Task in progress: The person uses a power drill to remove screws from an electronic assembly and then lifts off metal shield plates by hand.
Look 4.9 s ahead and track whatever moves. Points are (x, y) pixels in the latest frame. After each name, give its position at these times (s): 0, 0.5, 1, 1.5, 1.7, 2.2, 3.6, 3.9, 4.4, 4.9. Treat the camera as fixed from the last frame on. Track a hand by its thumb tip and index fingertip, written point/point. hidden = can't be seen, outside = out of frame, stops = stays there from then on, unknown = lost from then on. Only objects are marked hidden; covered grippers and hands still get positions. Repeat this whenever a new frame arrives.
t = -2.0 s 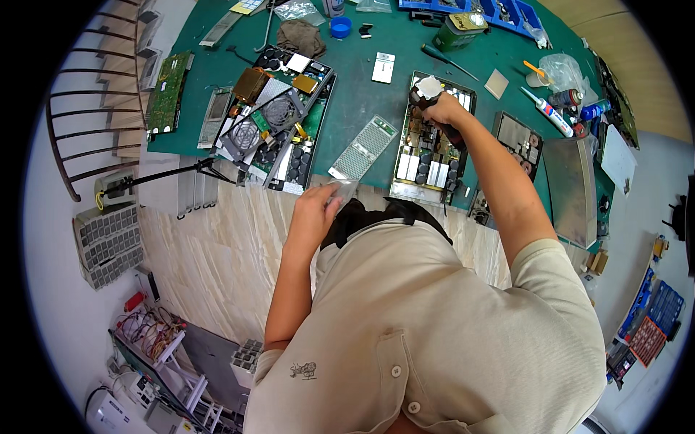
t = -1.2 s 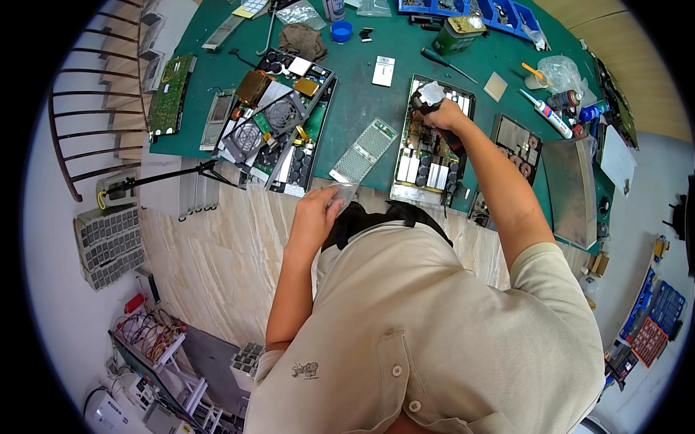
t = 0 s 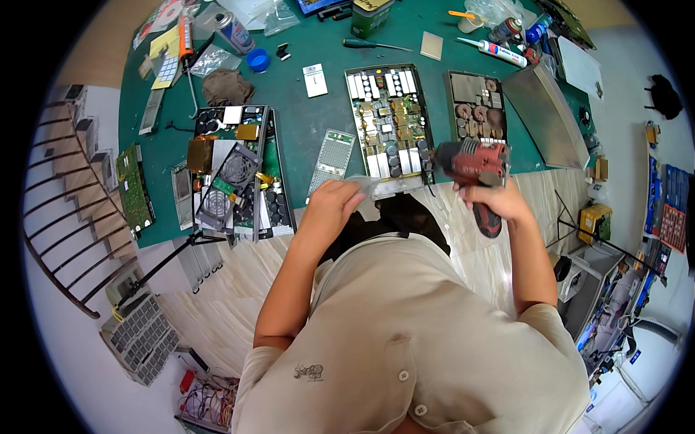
red and black cordless drill: (474, 165) (443, 100) (417, 94) (410, 94) (404, 94) (400, 86) (414, 88) (452, 130) (474, 150) (459, 103)
small clear plastic bag: (364, 187) (359, 192) (349, 201) (342, 201) (343, 192) (345, 186) (338, 187) (350, 168) (377, 157) (351, 177)
left hand: (361, 197)/(359, 187) (358, 207)/(353, 196) (351, 214)/(346, 203) (342, 212)/(337, 201) (342, 206)/(337, 194) (343, 198)/(338, 187) (334, 198)/(329, 186) (350, 176)/(343, 160) (374, 170)/(371, 160) (351, 190)/(346, 179)
right hand: (465, 194)/(457, 174) (439, 120)/(436, 109) (417, 113)/(418, 106) (414, 112)/(415, 104) (414, 107)/(414, 98) (404, 107)/(413, 105) (411, 109)/(412, 100) (449, 163)/(433, 145) (470, 179)/(458, 163) (453, 122)/(452, 115)

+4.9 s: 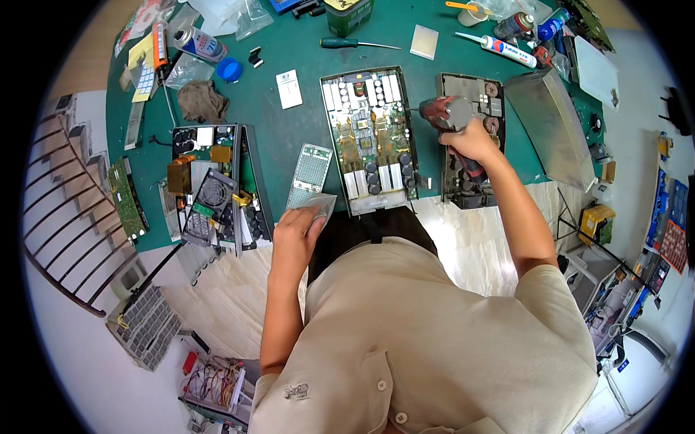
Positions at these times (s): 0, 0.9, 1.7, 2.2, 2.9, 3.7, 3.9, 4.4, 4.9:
red and black cordless drill: (451, 115) (428, 101) (417, 95) (423, 96) (427, 102) (451, 186) (454, 191) (454, 89) (432, 67)
small clear plastic bag: (321, 206) (322, 207) (324, 200) (322, 205) (315, 210) (354, 188) (366, 180) (331, 196) (325, 198)
left hand: (321, 220)/(317, 209) (318, 224)/(314, 213) (320, 215)/(316, 203) (317, 219)/(313, 207) (311, 222)/(308, 211) (352, 198)/(349, 176) (363, 194)/(361, 179) (332, 206)/(328, 197) (325, 213)/(321, 202)
right hand: (441, 138)/(442, 127) (427, 125)/(435, 124) (423, 119)/(427, 122) (424, 121)/(432, 122) (422, 126)/(430, 128) (444, 219)/(433, 197) (445, 229)/(434, 208) (443, 115)/(439, 98) (427, 88)/(430, 80)

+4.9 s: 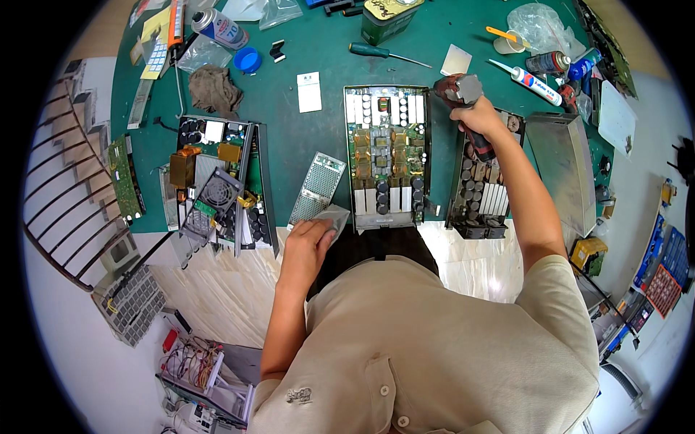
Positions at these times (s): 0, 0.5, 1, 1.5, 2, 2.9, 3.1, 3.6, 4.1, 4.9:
red and black cordless drill: (460, 93) (456, 88) (450, 85) (453, 78) (452, 83) (473, 154) (470, 200) (479, 177) (427, 92) (381, 80)
small clear plastic bag: (335, 217) (335, 216) (335, 215) (334, 216) (330, 222) (339, 200) (359, 183) (350, 195) (320, 220) (313, 226)
right hand: (452, 114)/(456, 105) (452, 109)/(454, 100) (451, 107)/(454, 98) (449, 102)/(453, 98) (448, 107)/(453, 100) (460, 188)/(451, 163) (453, 235)/(443, 212) (462, 209)/(455, 181) (420, 117)/(419, 105) (386, 102)/(392, 93)

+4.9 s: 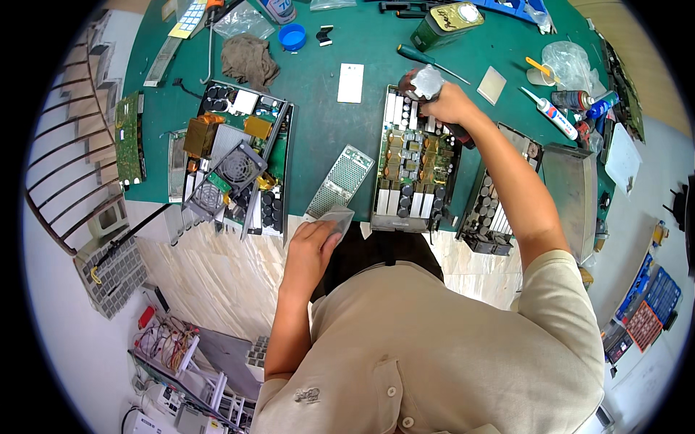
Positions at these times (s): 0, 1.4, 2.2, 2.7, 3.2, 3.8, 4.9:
red and black cordless drill: (424, 86) (421, 80) (478, 222) (473, 237) (502, 164) (472, 117) (468, 109)
small clear plastic bag: (339, 219) (336, 225) (365, 203) (399, 198) (386, 194) (366, 197) (362, 202)
left hand: (337, 235)/(335, 223) (336, 240)/(332, 226) (362, 219)/(360, 195) (392, 217)/(396, 205) (378, 215)/(381, 204) (355, 216)/(358, 206) (350, 222)/(352, 212)
right hand: (425, 109)/(430, 101) (420, 108)/(427, 106) (460, 250)/(455, 228) (458, 263)/(455, 245) (487, 182)/(494, 157) (468, 138)/(470, 125) (463, 132)/(467, 129)

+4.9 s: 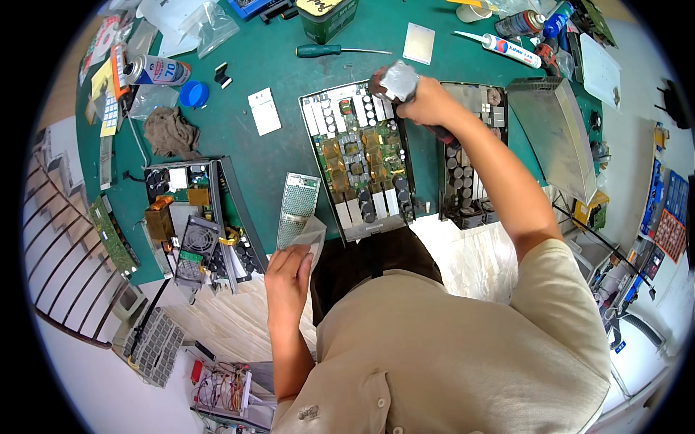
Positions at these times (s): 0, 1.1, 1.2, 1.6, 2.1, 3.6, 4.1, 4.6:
red and black cordless drill: (395, 84) (378, 70) (381, 70) (387, 72) (434, 99) (482, 207) (482, 274) (479, 261)
small clear plastic bag: (312, 233) (306, 251) (306, 253) (306, 256) (307, 253) (299, 252) (327, 269) (353, 286)
left hand: (308, 257)/(306, 248) (304, 272)/(300, 264) (303, 272)/(300, 263) (304, 275)/(299, 266) (307, 268)/(300, 255) (296, 268)/(294, 254) (318, 282)/(319, 270) (349, 297)/(349, 287)
right hand: (398, 111)/(404, 105) (389, 97)/(398, 99) (389, 98)/(399, 98) (390, 103)/(401, 103) (422, 131)/(419, 105) (461, 227)/(459, 213) (459, 283)/(463, 270) (461, 271)/(466, 260)

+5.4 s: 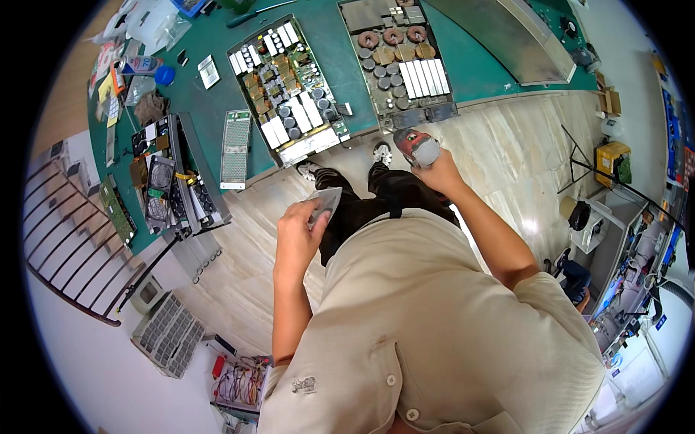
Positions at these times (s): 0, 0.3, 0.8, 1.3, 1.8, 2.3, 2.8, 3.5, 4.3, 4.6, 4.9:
red and black cordless drill: (419, 149) (417, 145) (401, 136) (410, 124) (412, 128) (417, 127) (436, 174) (487, 178) (502, 125) (487, 107) (484, 106)
small clear plastic bag: (327, 201) (318, 205) (319, 195) (321, 171) (322, 164) (322, 162) (342, 152) (346, 155) (383, 170) (380, 172) (376, 173)
left hand: (325, 214)/(321, 201) (318, 217)/(312, 204) (319, 207)/(313, 195) (317, 184)/(315, 169) (316, 178)/(316, 162) (316, 174)/(315, 158) (339, 163)/(338, 141) (341, 166)/(341, 159) (382, 184)/(379, 178) (380, 189)/(376, 180) (376, 189)/(372, 180)
right hand: (412, 167)/(416, 152) (410, 163)/(414, 150) (409, 151)/(409, 135) (405, 148)/(412, 139) (404, 150)/(413, 146) (406, 151)/(414, 145) (412, 204)/(412, 179) (461, 201)/(462, 183) (493, 145)/(494, 130) (484, 127)/(485, 120) (481, 125)/(483, 119)

